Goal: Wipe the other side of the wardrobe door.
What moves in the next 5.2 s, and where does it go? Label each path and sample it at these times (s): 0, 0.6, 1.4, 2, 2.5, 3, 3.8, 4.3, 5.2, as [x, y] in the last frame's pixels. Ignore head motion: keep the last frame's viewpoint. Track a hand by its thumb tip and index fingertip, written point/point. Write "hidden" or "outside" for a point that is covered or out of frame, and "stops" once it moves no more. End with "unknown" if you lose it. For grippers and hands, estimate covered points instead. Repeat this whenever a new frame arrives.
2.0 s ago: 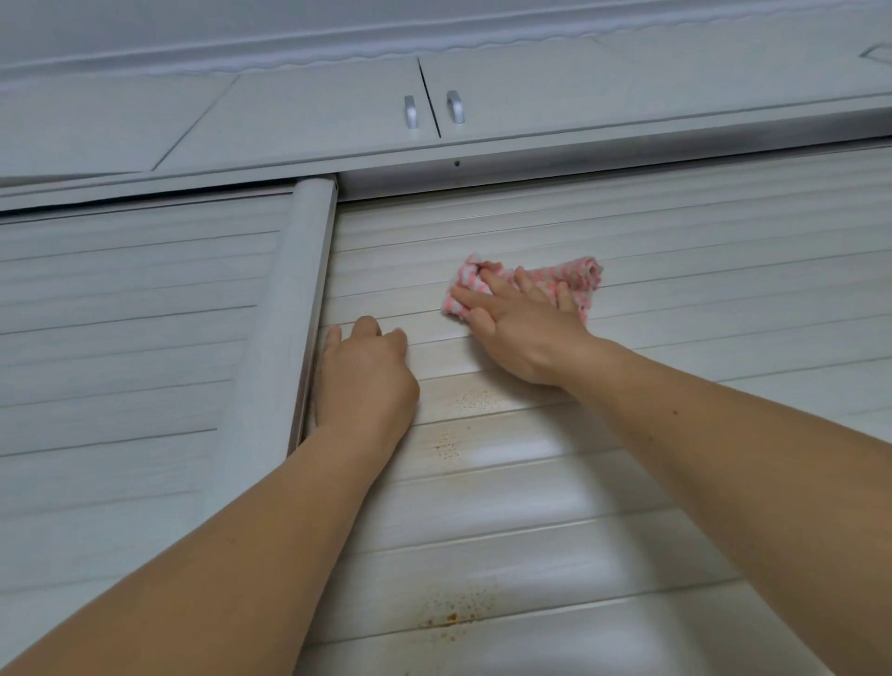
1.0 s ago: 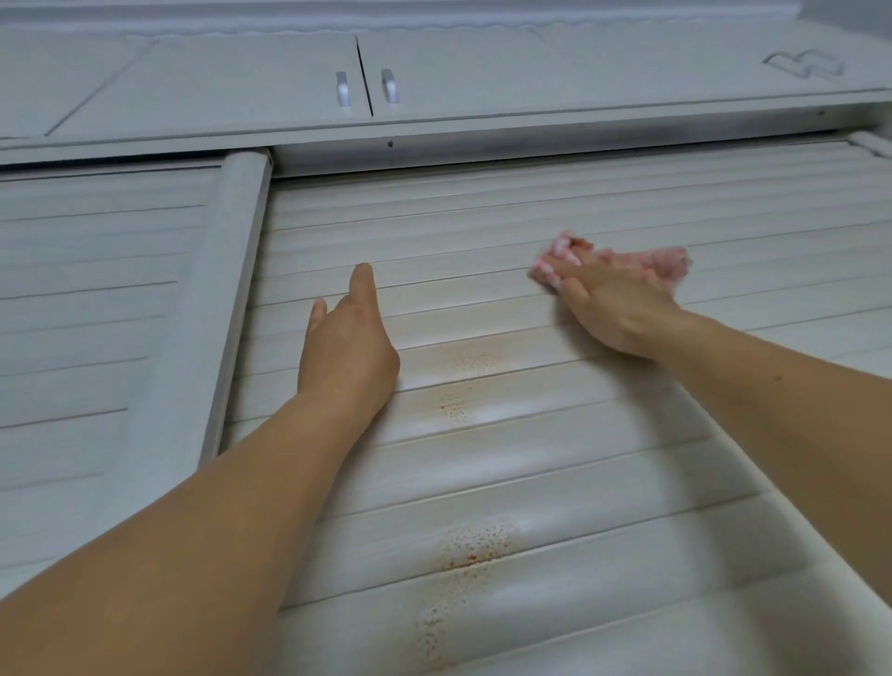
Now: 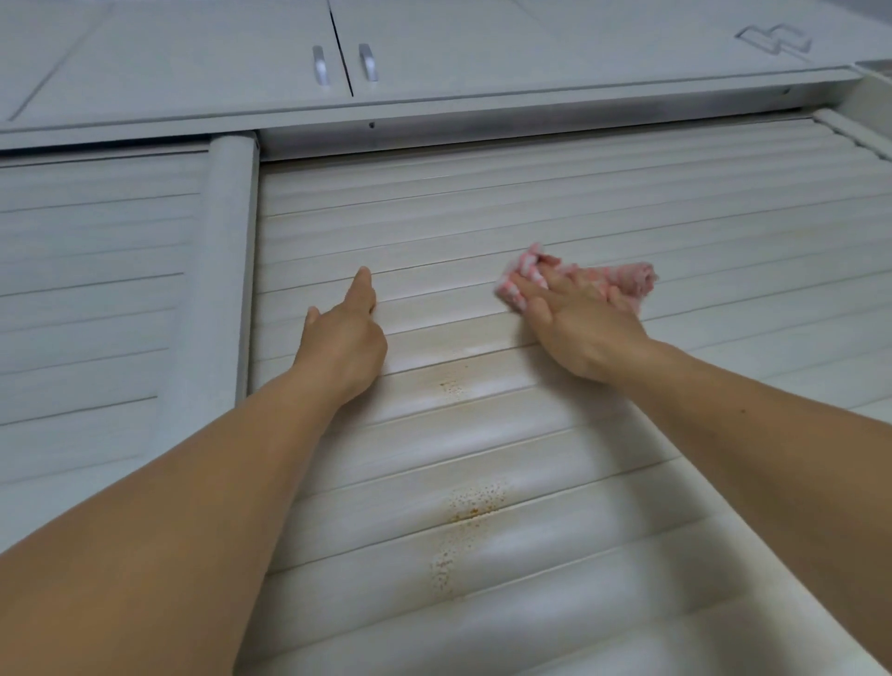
pink and white striped cloth: [576, 283] [543, 304] [578, 319] [457, 350] [483, 315] [449, 419] [368, 451] [530, 428] [478, 484]
left hand: [353, 327]/[361, 263] [357, 272]/[373, 288] [365, 286]/[377, 278] [369, 357]/[380, 341] [373, 343]/[390, 348] [357, 356]/[375, 346] [348, 349]/[371, 354] [343, 398]/[378, 389] [361, 400]/[373, 378]
right hand: [527, 291]/[509, 268] [489, 323]/[475, 287] [527, 349]/[502, 327] [395, 391]/[386, 380] [417, 341]/[403, 319] [417, 483]/[378, 456] [377, 497]/[344, 520] [550, 450]/[524, 475] [476, 529]/[470, 518]

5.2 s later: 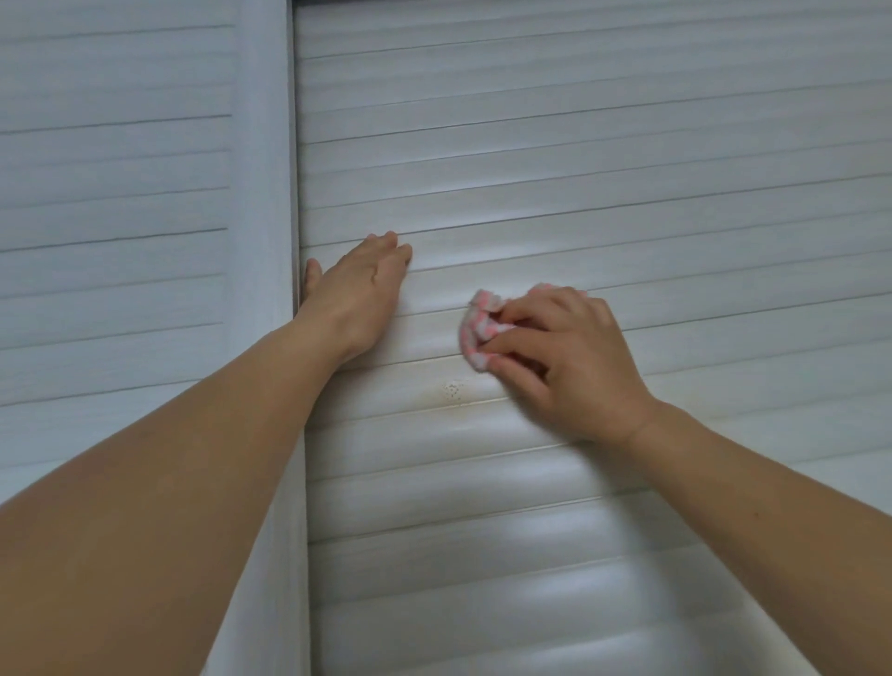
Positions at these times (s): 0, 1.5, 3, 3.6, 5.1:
pink and white striped cloth: [492, 325] [520, 365] [754, 314] [652, 394] [787, 425]
left hand: [398, 247]/[408, 234] [414, 355]/[420, 284] [551, 350]/[596, 303] [531, 355]/[577, 306] [544, 416]/[552, 352]
right hand: [486, 357]/[482, 351] [518, 367]/[514, 373] [771, 330]/[737, 311] [654, 437]/[614, 406] [795, 479]/[741, 403]

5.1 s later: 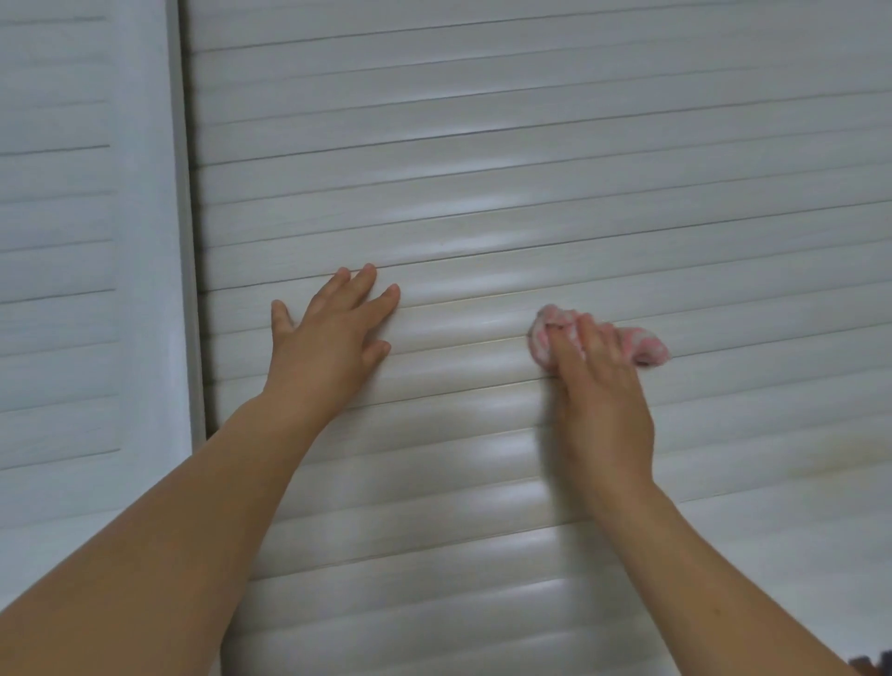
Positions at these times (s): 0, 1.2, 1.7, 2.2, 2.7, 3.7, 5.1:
pink and white striped cloth: [585, 339] [601, 206] [542, 132] [595, 14] [487, 22] outside outside
left hand: [382, 332]/[395, 275] [519, 321]/[493, 275] [559, 245]/[508, 210] [518, 110]/[520, 91] [506, 97]/[504, 33] [568, 73]/[517, 77] [673, 57]/[648, 69]
right hand: [581, 382]/[557, 321] [588, 244]/[574, 200] [548, 170]/[517, 108] outside/[578, 17] [488, 12]/[470, 1] [728, 27]/outside [815, 34]/outside

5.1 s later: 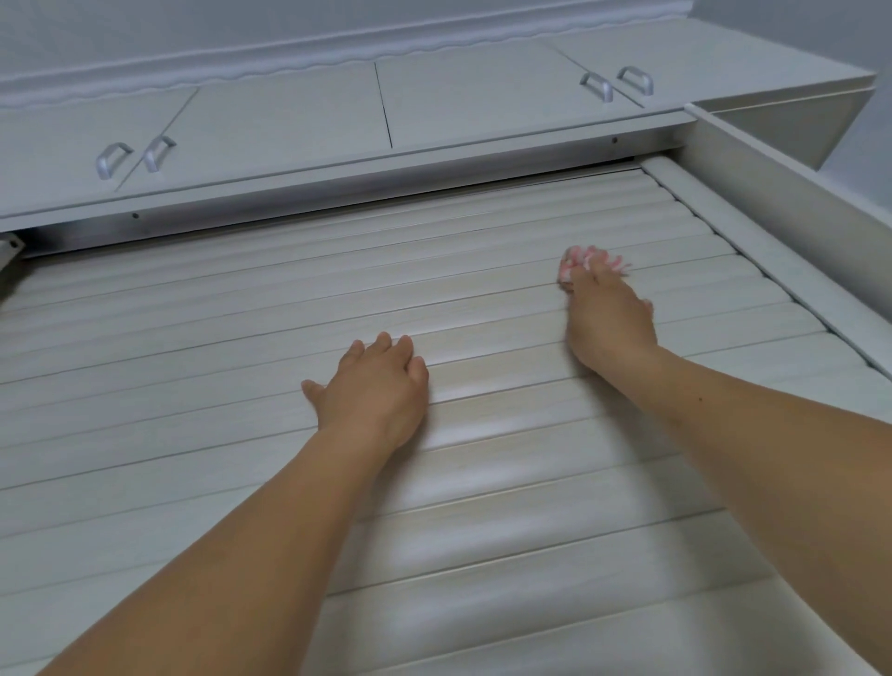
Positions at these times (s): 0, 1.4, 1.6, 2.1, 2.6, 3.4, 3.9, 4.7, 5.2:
pink and white striped cloth: [588, 268] [480, 339] [521, 334] [497, 364] [379, 416] [438, 442] [377, 498] [559, 442] [791, 365]
left hand: [407, 352]/[409, 357] [398, 393]/[412, 355] [392, 432]/[385, 373] [409, 488]/[363, 375] [415, 511]/[372, 377] [354, 449]/[374, 394] [344, 446]/[371, 397] [509, 432]/[502, 378] [520, 445]/[510, 400]
right hand: [588, 307]/[579, 262] [495, 387]/[451, 331] [526, 393]/[491, 325] [472, 408]/[471, 360] [380, 472]/[350, 408] [435, 491]/[415, 432] [378, 570]/[340, 496] [555, 509]/[518, 447] [798, 397]/[764, 372]

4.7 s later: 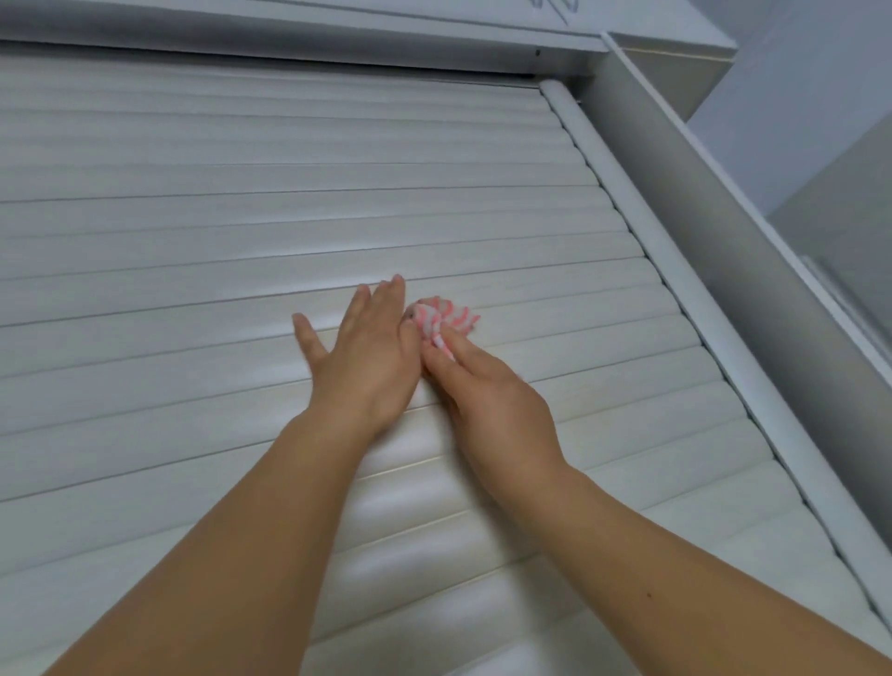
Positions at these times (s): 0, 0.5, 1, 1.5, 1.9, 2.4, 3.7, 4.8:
pink and white striped cloth: [440, 321] [616, 277] [522, 254] [490, 244] [581, 217] [636, 261] [489, 374] [623, 392]
left hand: [399, 315]/[395, 268] [407, 326]/[401, 289] [470, 323]/[449, 271] [482, 307]/[452, 272] [483, 312]/[454, 267] [464, 322]/[453, 275] [380, 394]/[381, 341] [455, 421]/[477, 392]
right hand: [433, 372]/[405, 327] [616, 301]/[598, 282] [525, 263]/[503, 245] [482, 248]/[463, 221] [604, 253]/[577, 207] [649, 283]/[642, 264] [501, 422]/[476, 393] [658, 430]/[615, 401]

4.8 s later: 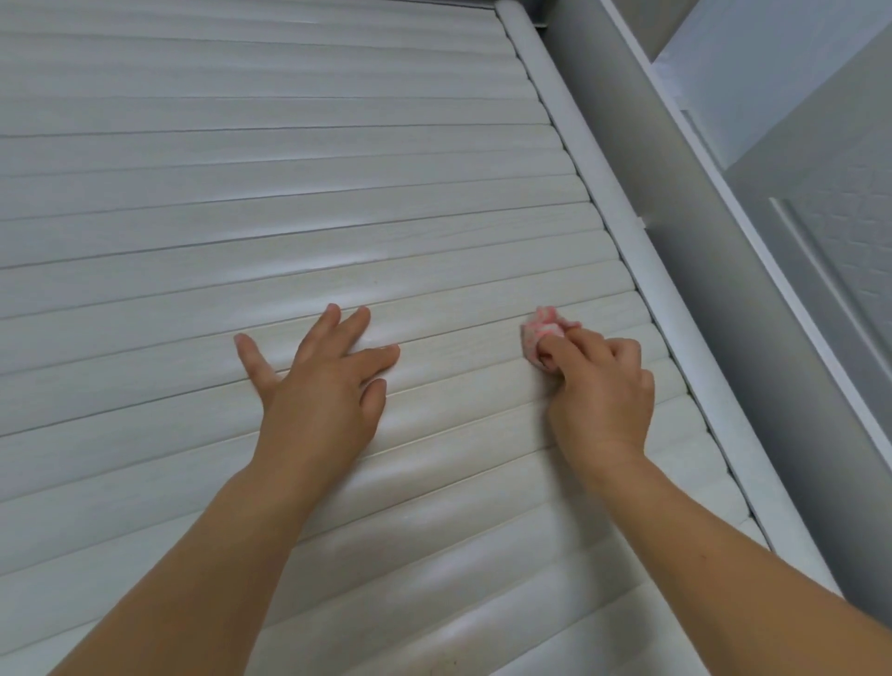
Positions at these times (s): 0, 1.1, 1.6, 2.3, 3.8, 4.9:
pink and white striped cloth: [546, 337] [540, 317] [548, 293] [607, 325] [447, 437] [291, 478]
left hand: [378, 368]/[401, 340] [403, 378]/[393, 350] [402, 381]/[394, 358] [400, 380]/[391, 360] [381, 375]/[385, 343] [245, 493]/[272, 451]
right hand: [574, 371]/[539, 346] [548, 349]/[528, 303] [561, 339]/[542, 286] [602, 332]/[602, 334] [463, 442]/[447, 415] [325, 518]/[298, 467]

